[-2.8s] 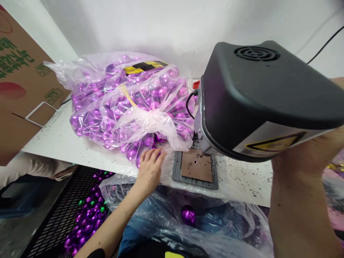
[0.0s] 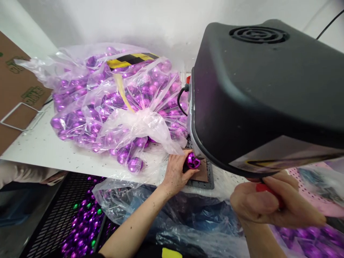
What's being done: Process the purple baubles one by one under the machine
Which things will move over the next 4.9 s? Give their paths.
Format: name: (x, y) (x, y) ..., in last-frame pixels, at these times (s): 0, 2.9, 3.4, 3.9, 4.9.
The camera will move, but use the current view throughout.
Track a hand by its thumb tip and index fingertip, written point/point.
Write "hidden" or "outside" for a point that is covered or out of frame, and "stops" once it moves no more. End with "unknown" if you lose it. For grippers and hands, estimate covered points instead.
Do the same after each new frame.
shiny purple bauble: (135, 165) (152, 164) (163, 170) (177, 163) (194, 160)
left hand: (199, 169)/(193, 151) (154, 168)/(153, 153) (161, 174)/(162, 156) (178, 165)/(178, 154) (199, 167)/(194, 154)

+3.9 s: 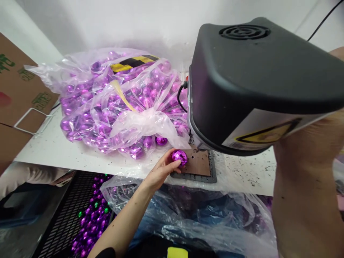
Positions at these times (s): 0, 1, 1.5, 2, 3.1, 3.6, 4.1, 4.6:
shiny purple bauble: (180, 158) (196, 155) (195, 157) (196, 157) (196, 157) (194, 162) (185, 212) hidden
red-handled drill press lever: hidden hidden hidden (272, 176) hidden hidden hidden (318, 88)
left hand: (181, 160)/(180, 150) (201, 161)/(196, 149) (201, 163)/(197, 152) (203, 164)/(197, 149) (202, 164)/(196, 148) (199, 170)/(194, 154) (163, 149)/(165, 141) (140, 96)/(136, 82)

